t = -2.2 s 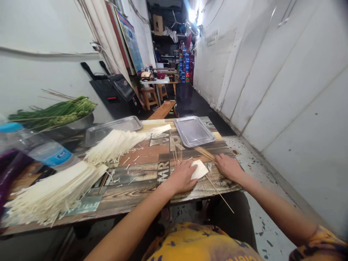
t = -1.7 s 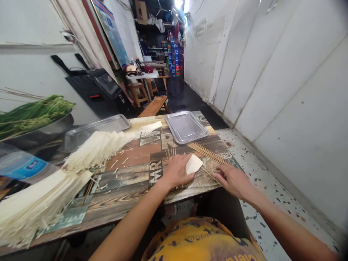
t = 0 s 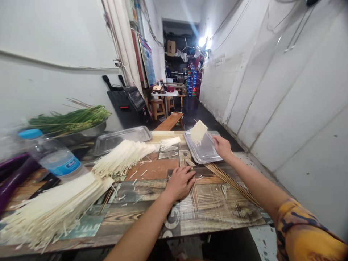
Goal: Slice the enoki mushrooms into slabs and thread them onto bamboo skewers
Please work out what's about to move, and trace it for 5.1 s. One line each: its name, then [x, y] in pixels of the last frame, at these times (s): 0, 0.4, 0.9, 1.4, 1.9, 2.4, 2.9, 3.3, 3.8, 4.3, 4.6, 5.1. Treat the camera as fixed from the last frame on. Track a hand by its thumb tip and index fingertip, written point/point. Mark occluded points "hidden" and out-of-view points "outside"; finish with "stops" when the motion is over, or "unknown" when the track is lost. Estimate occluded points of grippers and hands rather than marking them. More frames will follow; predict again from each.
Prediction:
bamboo skewer: [209, 136] [209, 141] [211, 148] stops
enoki mushroom slab: hidden hidden hidden [85, 183] [78, 184] [41, 175] [164, 172] [173, 185] [173, 182] stops
bamboo skewer: hidden hidden hidden hidden hidden [191, 175] [208, 186] [202, 220] [199, 214] stops
left hand: [195, 179]/[197, 173] [195, 180]/[197, 173] [186, 173]/[191, 166] [98, 185]/[94, 170] [84, 185]/[91, 177] [51, 167]/[56, 167] [160, 178]/[164, 165] [178, 194]/[176, 175] [177, 189]/[174, 174] stops
right hand: [214, 140]/[211, 139] [208, 143]/[210, 144] [191, 182]/[194, 182] [196, 176]/[198, 179] [195, 175]/[197, 179] [196, 193]/[193, 195] [217, 201]/[213, 195] [220, 245]/[209, 229] [212, 235]/[206, 220] [211, 236]/[203, 222] stops

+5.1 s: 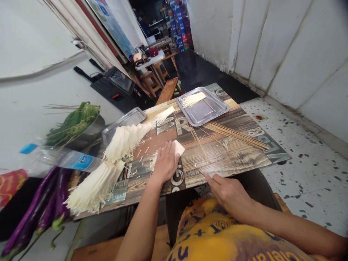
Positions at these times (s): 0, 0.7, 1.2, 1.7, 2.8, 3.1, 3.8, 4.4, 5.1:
bamboo skewer: [201, 172] [201, 172] [201, 172] [200, 172] [197, 171] [197, 172] [196, 172] [193, 169] [191, 168]
right hand: [214, 186]/[205, 177] [214, 186]/[206, 177] [213, 186]/[206, 177] [213, 186]/[206, 177] [209, 185]/[202, 177] [208, 187]/[201, 176] [209, 187]/[199, 176] [204, 183]/[195, 175] [202, 182]/[195, 176]

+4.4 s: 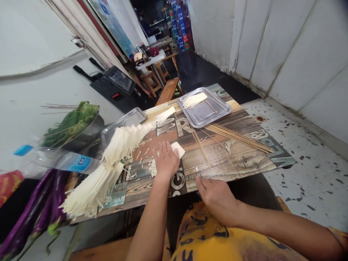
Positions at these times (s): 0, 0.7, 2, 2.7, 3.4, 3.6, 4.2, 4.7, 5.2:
enoki mushroom slab: [176, 152] [175, 152] [175, 151] [171, 153] [171, 153] [171, 153] [171, 152] [166, 137] [174, 152]
bamboo skewer: [195, 173] [192, 171] [187, 168] [187, 169] [183, 164] [183, 164] [181, 160] [170, 147] [178, 167]
left hand: [176, 149]/[169, 142] [174, 148]/[168, 142] [175, 148]/[170, 140] [181, 160]/[175, 147] [181, 160]/[174, 147] [180, 160]/[175, 147] [179, 159]/[175, 147] [153, 164]/[139, 149] [177, 179]/[173, 163]
right hand: [206, 188]/[196, 179] [204, 186]/[196, 180] [198, 181]/[192, 179] [197, 179]/[192, 177] [190, 173]/[186, 173] [190, 173]/[186, 173] [186, 165]/[184, 167] [179, 157]/[173, 150] [186, 175]/[180, 167]

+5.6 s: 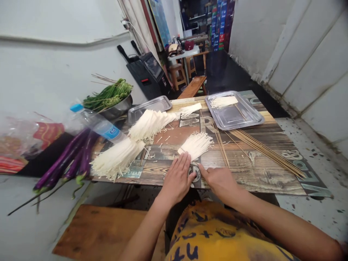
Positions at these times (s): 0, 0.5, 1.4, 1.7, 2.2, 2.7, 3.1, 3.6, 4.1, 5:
right hand: [208, 176]/[200, 165] [221, 184]/[208, 173] [215, 176]/[203, 165] [215, 175]/[202, 165] [212, 171]/[201, 163] [211, 172]/[198, 162] [209, 170]/[198, 161] [209, 170]/[199, 161] [216, 173]/[204, 164] [213, 171]/[202, 163]

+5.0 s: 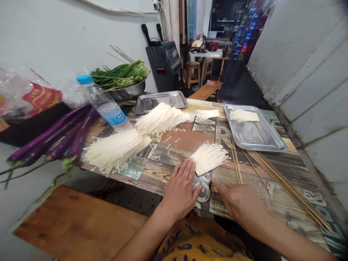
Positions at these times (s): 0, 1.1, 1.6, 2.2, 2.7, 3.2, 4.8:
enoki mushroom slab: hidden [208, 156] [215, 124] [247, 98] [248, 114] stops
bamboo skewer: [208, 178] [212, 179] [243, 132] [263, 107] [267, 127] [263, 133] [263, 133]
right hand: [226, 194]/[213, 181] [227, 195]/[223, 195] [259, 154]/[250, 146] [272, 113]/[267, 113] [277, 131]/[276, 134] [285, 181]/[282, 183] unknown

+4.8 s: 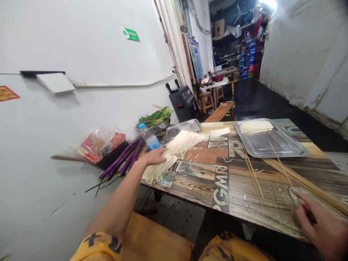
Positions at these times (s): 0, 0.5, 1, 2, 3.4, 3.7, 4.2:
enoki mushroom slab: [165, 156] [161, 154] [152, 141] [222, 173] [221, 171] [222, 170] hidden
bamboo skewer: hidden hidden [281, 168] [282, 182] [247, 198] stops
left hand: [165, 159]/[168, 149] [163, 154]/[166, 152] [153, 136]/[152, 136] [221, 183]/[226, 167] [219, 173]/[218, 160] [223, 171]/[219, 160] unknown

